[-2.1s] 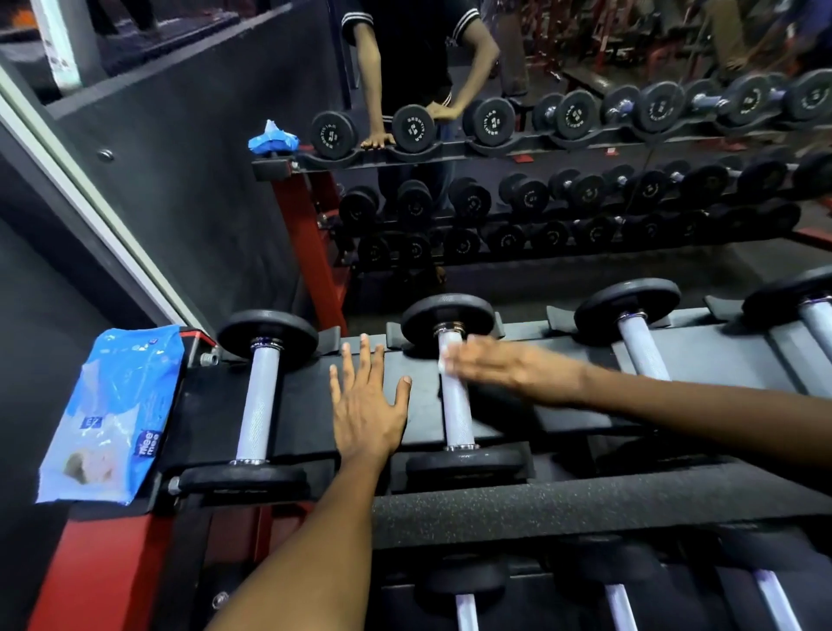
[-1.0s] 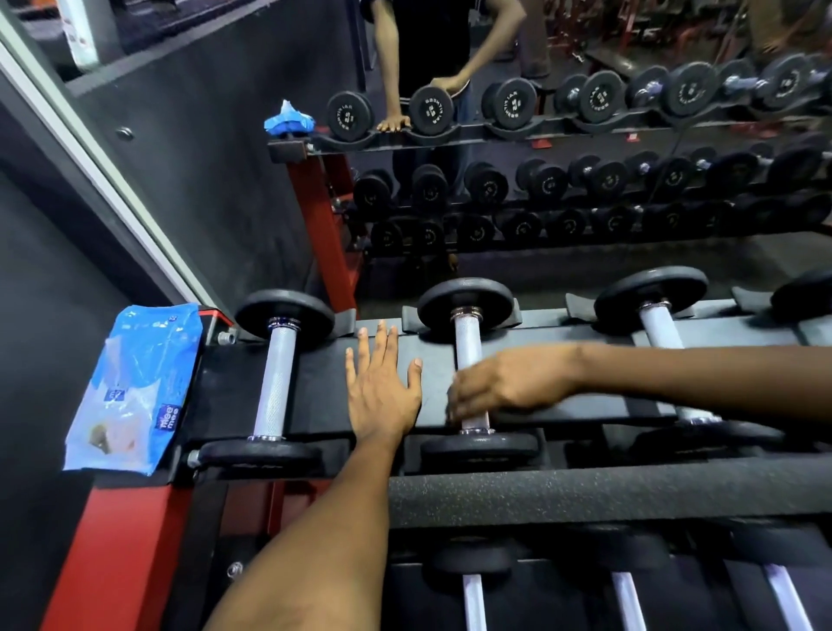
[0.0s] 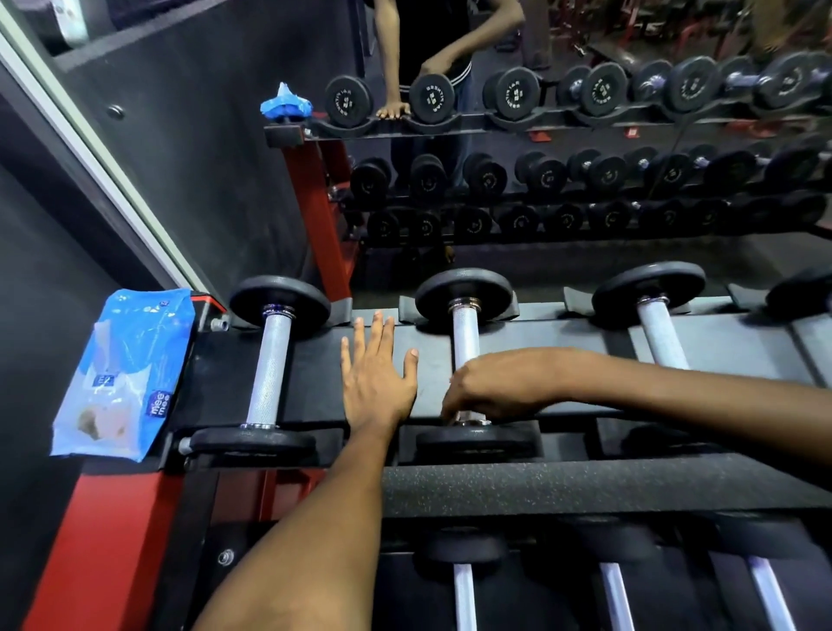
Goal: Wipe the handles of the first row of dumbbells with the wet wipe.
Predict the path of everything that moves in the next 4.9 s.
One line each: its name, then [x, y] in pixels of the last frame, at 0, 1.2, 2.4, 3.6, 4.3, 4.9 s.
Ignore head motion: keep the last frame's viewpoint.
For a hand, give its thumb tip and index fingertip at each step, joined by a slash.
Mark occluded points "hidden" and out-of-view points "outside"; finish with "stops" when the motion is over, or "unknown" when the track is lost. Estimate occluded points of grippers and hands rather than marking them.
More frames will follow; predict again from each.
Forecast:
white wet wipe: hidden [479, 322] [480, 326] [436, 319] [493, 335] [475, 329]
right hand: [466, 405]/[446, 421] [472, 312]/[474, 301] [469, 323]/[472, 316] [455, 322]/[439, 323] [493, 336]/[485, 333] [455, 321]/[462, 321]

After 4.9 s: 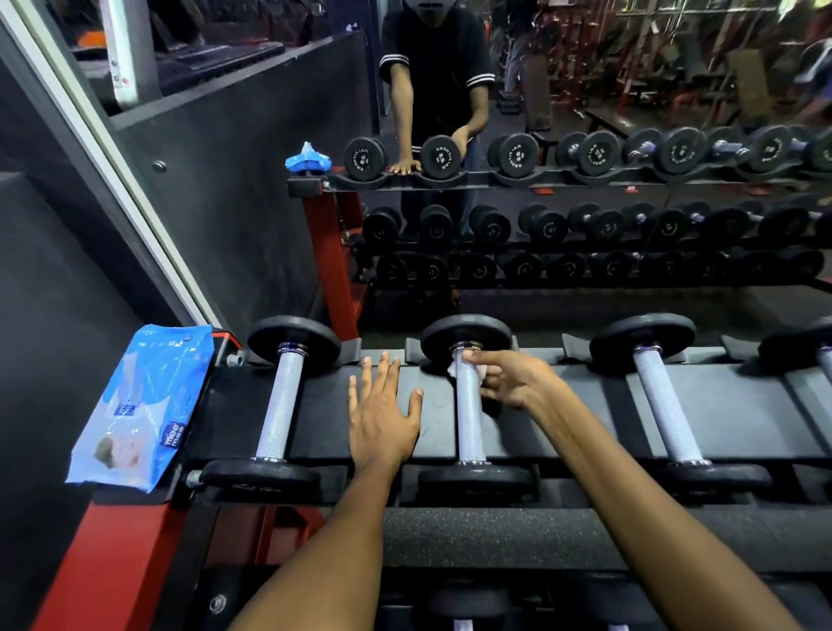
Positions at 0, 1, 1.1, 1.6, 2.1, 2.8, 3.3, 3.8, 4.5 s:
white wet wipe: [477, 371] hidden hidden [448, 361] [521, 449] [490, 438] [502, 431] [543, 427] [720, 410]
left hand: [413, 385]/[390, 351] [413, 382]/[389, 348] [414, 384]/[390, 350] [417, 387]/[391, 349] [416, 387]/[389, 349] [416, 385]/[388, 350] [416, 386]/[387, 354] [449, 381]/[434, 362] [596, 394]/[563, 362]
right hand: [458, 363]/[465, 363] [462, 371]/[453, 375] [464, 372]/[460, 375] [474, 381]/[456, 390] [533, 431]/[506, 445] [471, 456]/[474, 449] [480, 439]/[485, 440] [547, 424]/[543, 412] [724, 410]/[714, 401]

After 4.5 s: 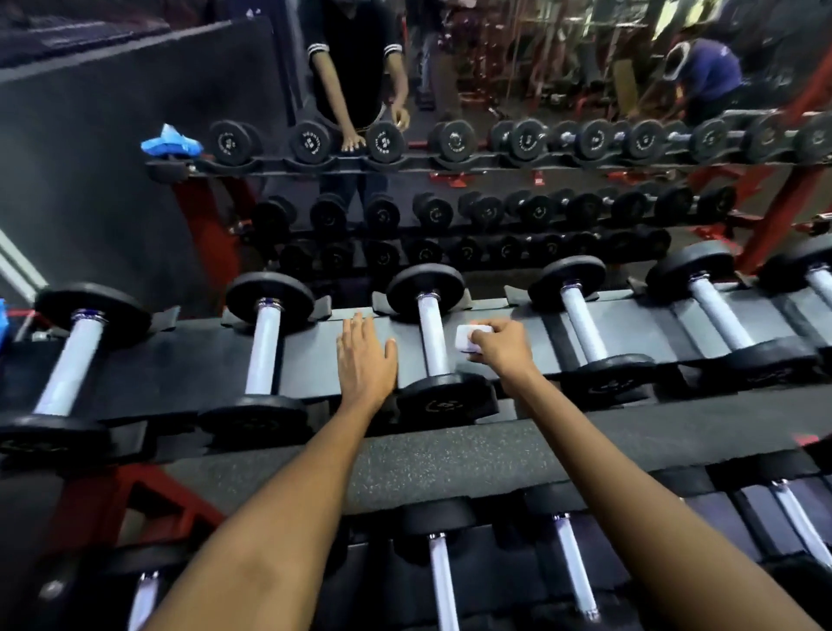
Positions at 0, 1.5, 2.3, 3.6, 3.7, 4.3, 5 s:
white wet wipe: [471, 338] [460, 376] [437, 364] [426, 376] [454, 364] [447, 311] [441, 308]
right hand: [474, 339]/[465, 332] [461, 376]/[447, 387] [434, 345]/[420, 346] [439, 384]/[426, 378] [448, 382]/[446, 378] [448, 325]/[446, 321] [440, 315]/[437, 312]

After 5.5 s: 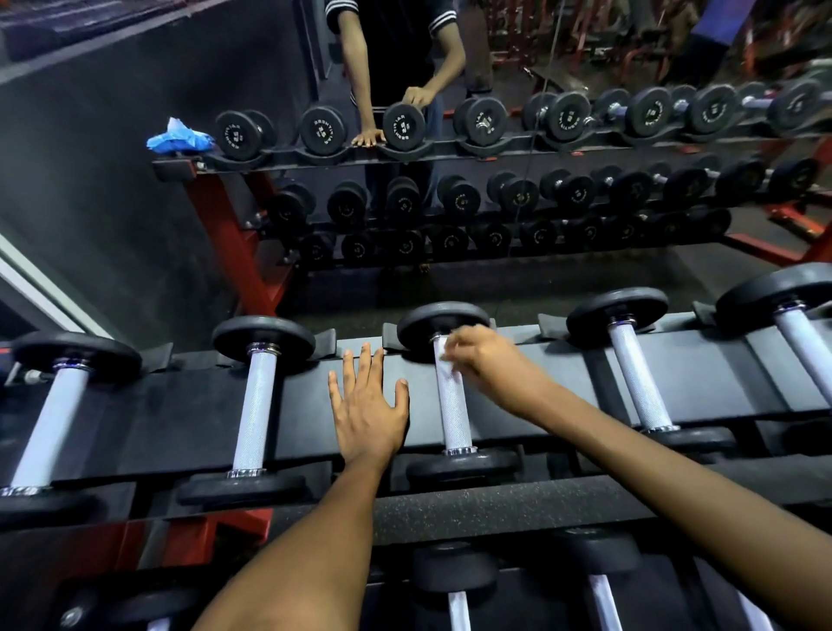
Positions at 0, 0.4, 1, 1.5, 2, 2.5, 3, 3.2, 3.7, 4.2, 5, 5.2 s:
white wet wipe: [445, 349] [473, 369] [438, 357] [436, 368] [438, 391] [440, 416] [442, 439] [444, 432] [474, 425] [461, 331] [447, 342] [453, 344]
right hand: [460, 385]/[449, 385] [483, 373]/[461, 361] [464, 384]/[437, 386] [464, 369]/[438, 374] unknown

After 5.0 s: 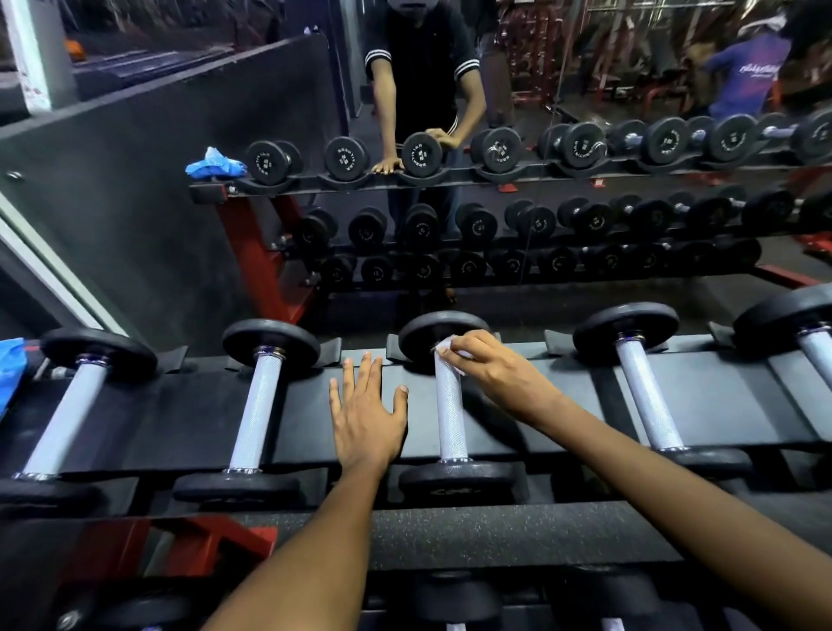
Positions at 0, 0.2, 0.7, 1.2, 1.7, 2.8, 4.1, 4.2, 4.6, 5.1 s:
white wet wipe: [449, 353] [454, 354] [435, 369] [458, 357] [459, 363] hidden [460, 358] [482, 351] [460, 353] [461, 364]
right hand: [467, 359]/[450, 344] [462, 357]/[448, 344] [466, 370]/[458, 367] [449, 353]/[449, 350] [449, 357]/[448, 358] [438, 350]/[442, 357] [477, 356]/[474, 362] [498, 361]/[488, 366] [459, 359]/[457, 350] [431, 349]/[453, 344]

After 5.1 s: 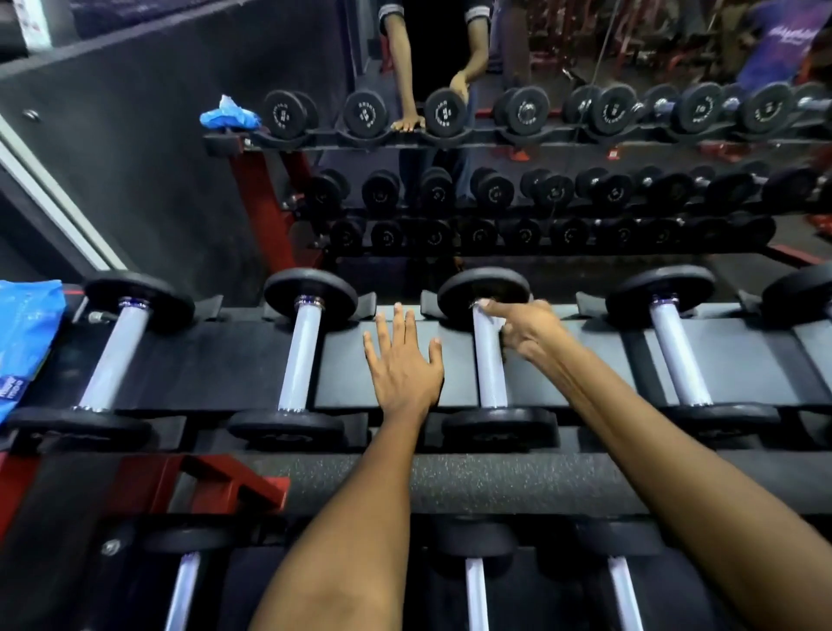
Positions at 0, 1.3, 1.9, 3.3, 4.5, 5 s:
white wet wipe: [498, 321] [707, 380] [695, 400] [689, 406] [680, 399] hidden
left hand: [432, 337]/[401, 307] [621, 353]/[572, 312] [618, 349]/[570, 311] [623, 344]/[571, 307] [614, 341]/[573, 305] [625, 344]/[573, 304]
right hand: [470, 305]/[489, 303] [719, 383]/[698, 375] [704, 411]/[680, 408] [700, 392]/[666, 397] [708, 400]/[676, 411] [666, 391]/[653, 393]

